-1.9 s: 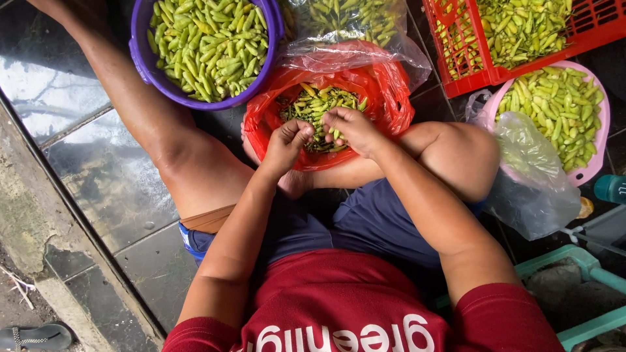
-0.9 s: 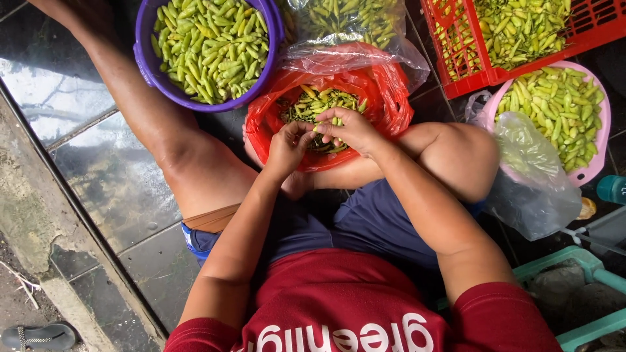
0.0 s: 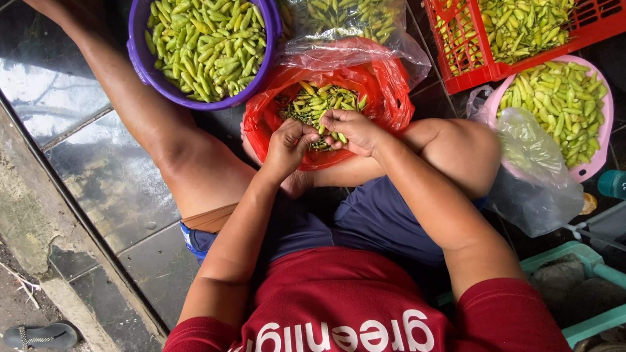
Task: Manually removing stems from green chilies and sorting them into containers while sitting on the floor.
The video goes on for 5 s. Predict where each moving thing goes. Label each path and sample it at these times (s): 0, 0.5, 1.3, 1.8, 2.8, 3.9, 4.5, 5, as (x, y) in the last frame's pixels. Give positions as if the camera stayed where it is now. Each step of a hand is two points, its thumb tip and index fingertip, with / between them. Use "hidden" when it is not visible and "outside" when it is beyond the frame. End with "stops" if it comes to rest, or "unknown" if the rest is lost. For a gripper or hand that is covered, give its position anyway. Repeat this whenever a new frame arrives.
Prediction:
handful of green chilies: (334, 134) (335, 130) (337, 129) (350, 119) (337, 116) (355, 110) (342, 121) (333, 124)
left hand: (318, 135)/(317, 136) (318, 131)/(316, 132) (313, 128)/(310, 129) (320, 143)/(317, 141) (313, 128)/(311, 125) (301, 122)/(304, 117) (309, 108)/(308, 114) (311, 112)/(314, 119)
right hand: (322, 117)/(325, 122) (325, 111)/(328, 117) (321, 110)/(324, 111) (342, 102)/(338, 96) (323, 122)/(323, 116) (347, 89)/(346, 82) (331, 102)/(332, 100) (319, 115)/(320, 112)

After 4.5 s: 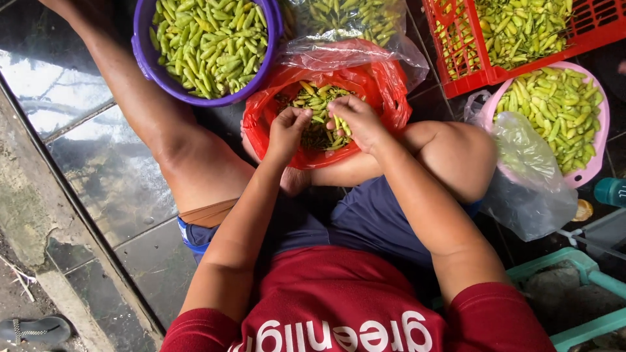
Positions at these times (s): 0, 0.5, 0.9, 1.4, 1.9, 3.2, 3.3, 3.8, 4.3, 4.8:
handful of green chilies: (341, 124) (333, 127) (338, 129) (352, 115) (339, 129) (350, 118) (353, 116) (346, 121) (362, 108) (366, 108)
left hand: (310, 112)/(308, 117) (311, 115)/(314, 123) (306, 113)/(311, 122) (320, 130)/(311, 128) (306, 112)/(305, 118) (332, 142)/(319, 139) (330, 142)/(319, 138) (314, 127)/(314, 126) (322, 85)/(324, 78) (328, 106)/(319, 110)
right hand: (331, 106)/(332, 104) (319, 119)/(320, 116) (328, 109)/(329, 110) (347, 100)/(345, 89) (324, 109)/(328, 111) (347, 100)/(342, 97) (351, 94)/(342, 93) (340, 94)/(333, 100) (363, 77)/(350, 90) (366, 78)/(357, 83)

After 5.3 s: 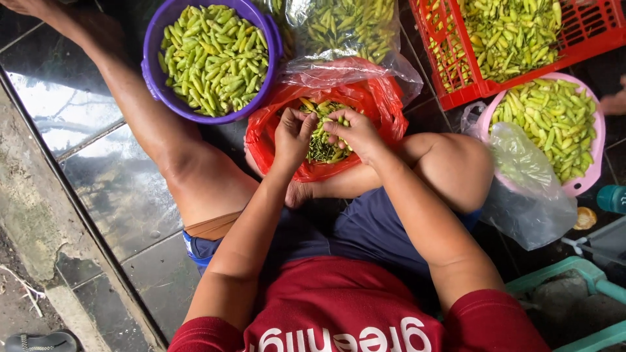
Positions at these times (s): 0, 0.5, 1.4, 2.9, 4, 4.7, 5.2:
handful of green chilies: (339, 127) (337, 135) (336, 140) hidden hidden hidden hidden
left hand: (315, 113)/(309, 118) (315, 120)/(309, 123) (311, 123)/(308, 126) (316, 149)/(314, 140) (314, 137)/(308, 116) (313, 145)/(304, 138) (307, 137)/(306, 144)
right hand: (324, 123)/(328, 120) (325, 121)/(325, 122) (324, 121)/(324, 122) (359, 154)/(358, 157) (354, 159)/(357, 164) (340, 164)/(340, 159) (325, 149)/(323, 139)

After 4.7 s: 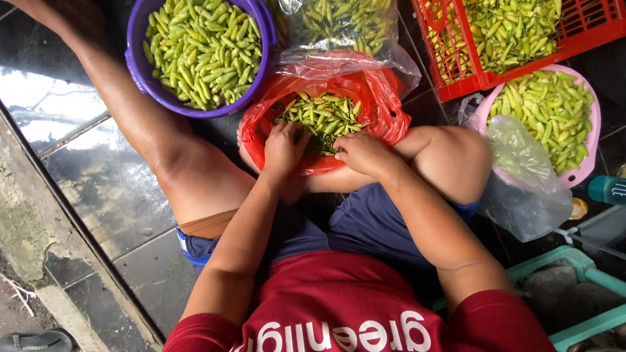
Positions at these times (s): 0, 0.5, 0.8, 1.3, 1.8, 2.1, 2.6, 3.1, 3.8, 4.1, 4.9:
handful of green chilies: hidden (319, 134) (317, 135) (322, 135) (351, 117) (354, 110) (338, 129) (340, 126) (341, 129) (345, 128) (336, 132)
left hand: (310, 136)/(301, 129) (304, 128)/(303, 136) (304, 128)/(306, 137) (304, 128)/(306, 136) (314, 128)/(314, 128) (317, 130)/(312, 126) (339, 125)/(337, 118) (315, 130)/(311, 127) (316, 112)/(313, 110) (308, 134)/(307, 127) (325, 110)/(323, 106)
right hand: (338, 157)/(338, 151) (323, 141)/(321, 132) (324, 139)/(323, 134) (326, 135)/(325, 131) (349, 111)/(344, 106) (362, 98)/(354, 104) (360, 91)/(327, 112) (363, 91)/(331, 112) (353, 96)/(329, 117) (346, 101)/(333, 117) (346, 98)/(328, 121)

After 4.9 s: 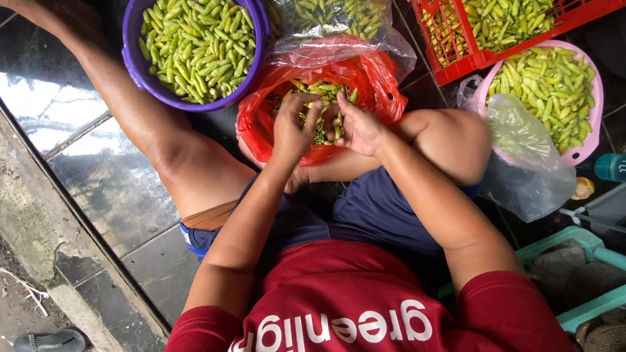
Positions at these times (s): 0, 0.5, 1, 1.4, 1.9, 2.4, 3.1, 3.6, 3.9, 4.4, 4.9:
handful of green chilies: (335, 125) (344, 116) (336, 121) (332, 123) (330, 123) (337, 113) (341, 118) (333, 123) (332, 125) (342, 117) (356, 112)
left hand: (321, 104)/(319, 99) (298, 101)/(294, 95) (310, 115)/(305, 109) (310, 113)/(310, 117) (306, 116)/(307, 118) (292, 117)/(288, 115) (309, 116)/(304, 102) (313, 124)/(315, 124) (313, 127)/(312, 124) (309, 142)/(306, 138) (297, 107)/(287, 107)
right hand: (342, 90)/(325, 114) (348, 85)/(333, 105) (320, 121)/(322, 113) (319, 122)/(319, 114) (320, 123)/(317, 116) (336, 99)/(328, 97) (330, 96)/(334, 106) (321, 112)/(323, 112) (322, 115)/(321, 112) (336, 99)/(334, 101) (350, 85)/(355, 105)

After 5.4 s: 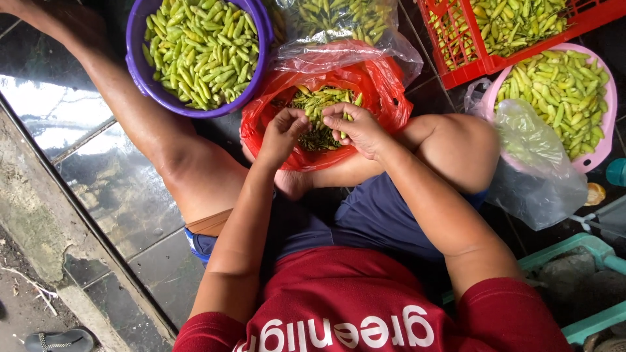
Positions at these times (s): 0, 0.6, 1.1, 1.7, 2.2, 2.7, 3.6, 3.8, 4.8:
handful of green chilies: (345, 123) (357, 111) (351, 120) (337, 123) (352, 111) (371, 98) (344, 113) (346, 118) (341, 122)
left hand: (306, 118)/(307, 116) (294, 101)/(295, 99) (304, 105)/(303, 101) (313, 110)/(313, 116) (317, 128)/(314, 131) (322, 98)/(312, 92) (314, 112)/(307, 113) (322, 122)/(318, 123) (314, 109)/(316, 113)
right hand: (324, 118)/(325, 114) (354, 92)/(352, 98) (344, 105)/(342, 102) (322, 119)/(323, 112) (347, 94)/(346, 91) (373, 77)/(364, 76) (326, 106)/(327, 97) (333, 104)/(332, 105) (334, 99)/(334, 106)

